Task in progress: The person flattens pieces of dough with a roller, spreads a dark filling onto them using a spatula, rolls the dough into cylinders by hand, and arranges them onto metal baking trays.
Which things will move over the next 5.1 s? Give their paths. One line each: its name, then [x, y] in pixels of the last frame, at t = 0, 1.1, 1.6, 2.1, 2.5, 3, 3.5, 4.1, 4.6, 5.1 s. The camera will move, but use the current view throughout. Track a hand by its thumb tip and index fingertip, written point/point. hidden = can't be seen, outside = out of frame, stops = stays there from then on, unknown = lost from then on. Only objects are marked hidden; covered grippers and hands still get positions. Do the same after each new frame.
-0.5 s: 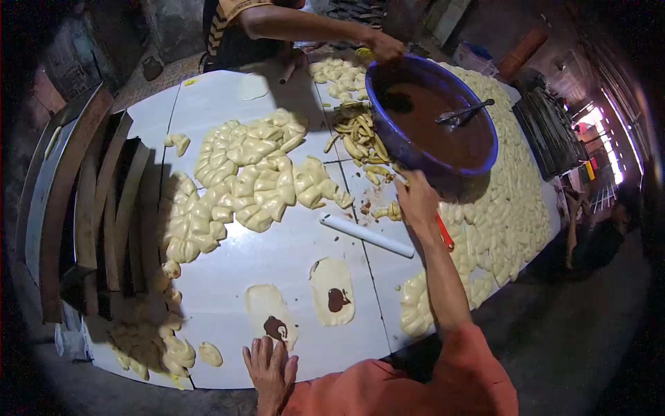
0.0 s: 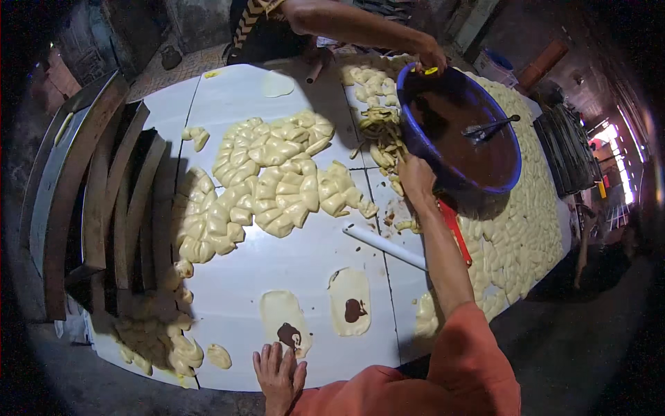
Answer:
flattened dough piece with chocolate filling: [349, 302] [349, 302] [349, 302] [349, 295] [349, 295] [350, 294] [348, 289] [347, 282] [346, 274] [344, 274]
left hand: [302, 367]/[289, 351] [335, 350]/[333, 336] [344, 334]/[343, 326] [325, 306]/[323, 300] [341, 318]/[341, 305] [337, 313]/[334, 304] [331, 306]/[332, 298] [333, 296]/[335, 286] [332, 284]/[333, 273] [334, 280]/[333, 271]
right hand: [401, 163]/[406, 164] [366, 315]/[363, 306] [369, 325]/[363, 319] [371, 296]/[366, 288] [363, 311]/[360, 298] [367, 303]/[367, 290] [365, 293]/[367, 285] [363, 284]/[361, 268] [361, 278]/[356, 264] [355, 277]/[355, 267]

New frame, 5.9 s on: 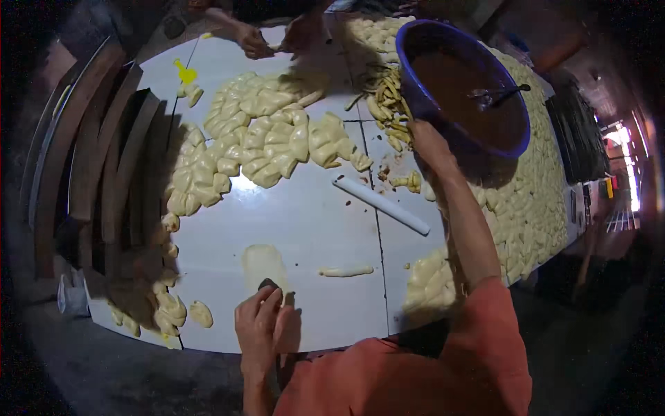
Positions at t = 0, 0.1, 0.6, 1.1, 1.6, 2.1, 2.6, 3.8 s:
yellow banana strip: [407, 110] [404, 110] [367, 175] [272, 299] [276, 296] [267, 298] [267, 298] hidden
left hand: [287, 308]/[278, 291] [276, 315]/[266, 299] [273, 312]/[263, 296] [265, 305]/[260, 293] [277, 303]/[275, 293] [260, 325]/[256, 316] [262, 312]/[260, 303] [259, 287]/[255, 279]
right hand: [413, 130]/[412, 128] [408, 132]/[410, 131] [377, 182]/[377, 173] [283, 300]/[287, 293] [382, 210]/[381, 200] [365, 228]/[371, 218] [292, 308]/[293, 299] [289, 280]/[294, 271]

